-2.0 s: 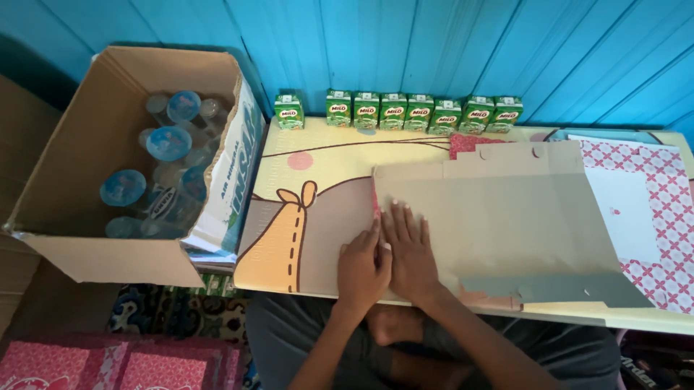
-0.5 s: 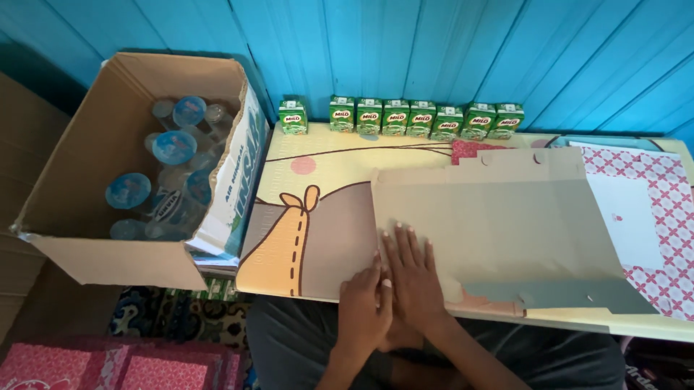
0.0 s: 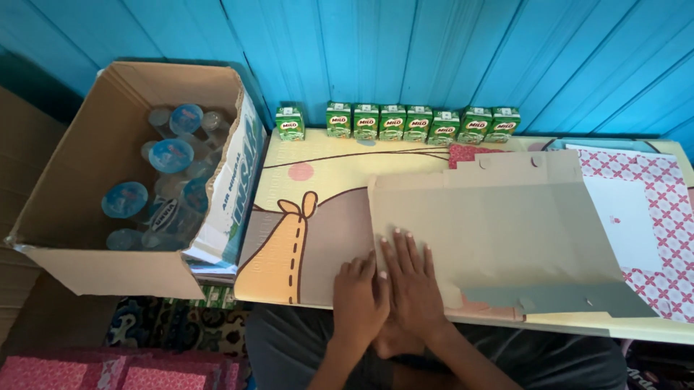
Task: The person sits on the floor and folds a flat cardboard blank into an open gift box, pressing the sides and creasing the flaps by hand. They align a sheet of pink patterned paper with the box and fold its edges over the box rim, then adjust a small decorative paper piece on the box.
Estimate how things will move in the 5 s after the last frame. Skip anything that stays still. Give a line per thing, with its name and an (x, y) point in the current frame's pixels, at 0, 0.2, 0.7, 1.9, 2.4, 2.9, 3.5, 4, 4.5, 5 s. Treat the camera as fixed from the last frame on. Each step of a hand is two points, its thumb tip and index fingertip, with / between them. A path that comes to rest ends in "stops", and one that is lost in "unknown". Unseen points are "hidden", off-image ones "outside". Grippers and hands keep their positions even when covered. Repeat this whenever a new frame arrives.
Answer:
flat cardboard box blank: (494, 236) (497, 235) (500, 238) (541, 259) (580, 277) (567, 271) (575, 276) (590, 278) (650, 264) (633, 254)
left hand: (384, 279)/(377, 254) (386, 277)/(381, 252) (387, 271)/(380, 245) (448, 329)/(446, 318) (516, 353)/(508, 348) (508, 352)/(499, 341) (471, 329)/(483, 325) (476, 332)/(486, 330) (496, 304)/(512, 298) (505, 274)/(506, 270)

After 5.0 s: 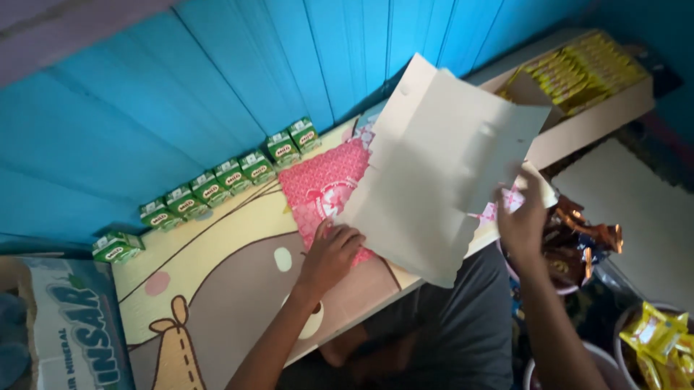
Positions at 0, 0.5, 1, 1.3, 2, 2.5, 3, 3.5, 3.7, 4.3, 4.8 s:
left hand: (362, 246)/(363, 241) (347, 254)/(357, 247) (346, 253)/(350, 250) (347, 253)/(351, 249) (358, 254)/(360, 249) (360, 252)/(361, 245) (353, 250)/(354, 247) (356, 248)/(355, 245) (356, 251)/(355, 247) (362, 256)/(359, 253) (364, 254)/(359, 249)
right hand: (494, 188)/(514, 172) (403, 287)/(400, 272) (399, 289)/(394, 280) (405, 285)/(398, 280) (392, 271)/(387, 266) (383, 269)/(380, 261) (383, 272)/(382, 265) (400, 276)/(400, 271) (408, 291)/(408, 282) (413, 283)/(411, 278) (413, 285)/(410, 278)

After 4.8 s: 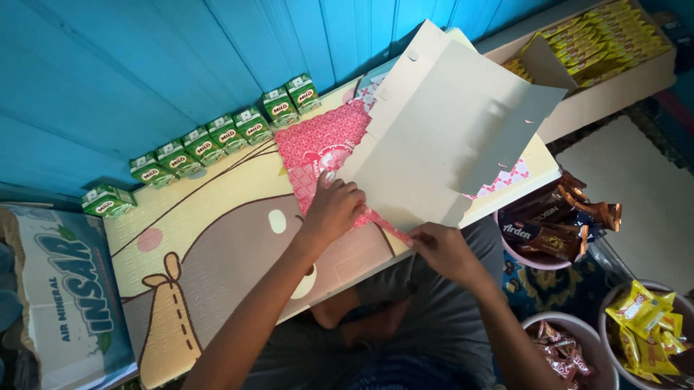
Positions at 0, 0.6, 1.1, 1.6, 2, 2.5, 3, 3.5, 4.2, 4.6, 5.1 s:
flat cardboard box blank: (445, 139) (428, 145) (437, 137) (442, 137) (443, 140) (446, 134) (455, 131) (452, 137) (428, 142) stops
left hand: (364, 210)/(360, 205) (339, 213)/(311, 185) (336, 211)/(317, 183) (344, 218)/(326, 187) (344, 219)/(317, 188) (342, 218)/(320, 190) (324, 216)/(308, 189) (322, 217)/(305, 192) (289, 214)/(262, 194) (282, 222)/(264, 203) (283, 217)/(273, 205)
right hand: (411, 245)/(409, 237) (373, 252)/(364, 237) (370, 239)/(356, 233) (393, 264)/(382, 245) (368, 244)/(367, 229) (355, 233)/(360, 224) (339, 187)/(339, 187) (332, 186)/(333, 184) (307, 251)/(303, 209) (291, 261)/(295, 218) (292, 261)/(293, 217)

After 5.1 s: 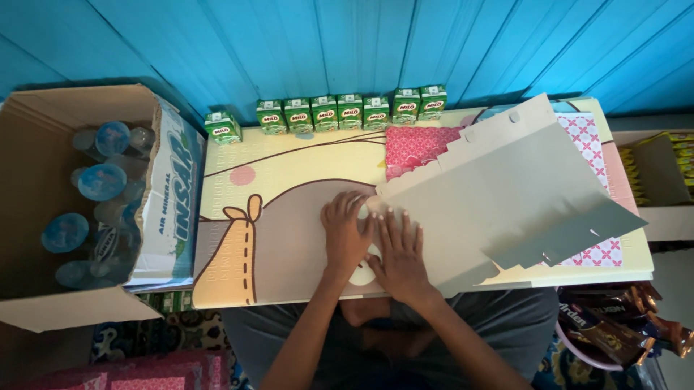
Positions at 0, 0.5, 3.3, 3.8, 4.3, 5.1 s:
flat cardboard box blank: (504, 199) (504, 201) (511, 165) stops
right hand: (365, 257)/(380, 218) (364, 256)/(379, 218) outside outside outside outside

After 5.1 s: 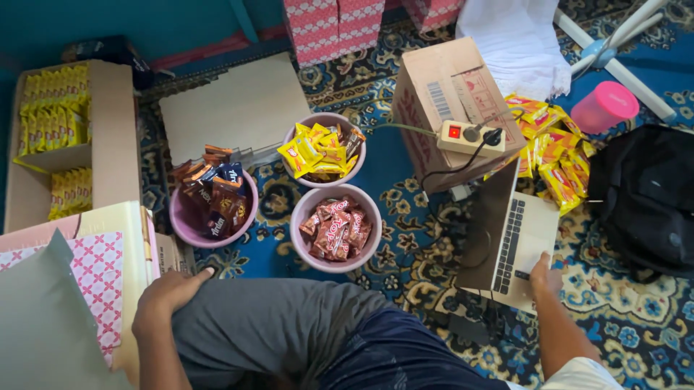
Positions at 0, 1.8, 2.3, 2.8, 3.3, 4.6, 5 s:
flat cardboard box blank: (43, 323) (43, 323) (60, 349) (84, 302) (79, 310) (80, 322) (78, 324)
left hand: (212, 271)/(193, 289) (249, 283)/(223, 293) (235, 372)/(213, 347) outside outside outside outside
right hand: (544, 251)/(551, 272) (163, 194)/(148, 171) outside outside outside outside outside

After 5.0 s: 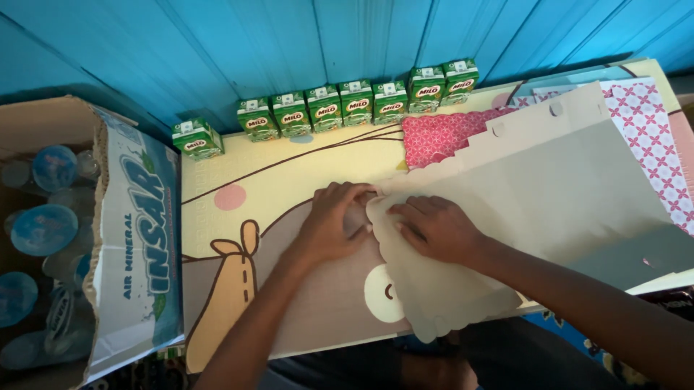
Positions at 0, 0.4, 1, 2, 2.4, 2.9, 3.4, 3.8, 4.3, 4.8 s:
flat cardboard box blank: (537, 208) (538, 208) (538, 209) (531, 207) (533, 209) (539, 205) (519, 212) (516, 217) (533, 222) (526, 218)
left hand: (367, 231)/(373, 192) (375, 228)/(372, 192) (383, 227)/(370, 196) (404, 273)/(373, 214) (408, 291)/(383, 245) (410, 307)/(408, 286) (412, 284)/(389, 237) (398, 291)/(367, 240) (469, 218)/(466, 168) (507, 124)/(510, 92)
right hand: (398, 226)/(393, 210) (398, 228)/(390, 210) (396, 230)/(389, 212) (395, 231)/(386, 214) (401, 231)/(388, 210) (399, 248)/(393, 216) (461, 235)/(455, 210) (446, 299)/(444, 251) (440, 306)/(442, 254) (423, 334)/(415, 314)

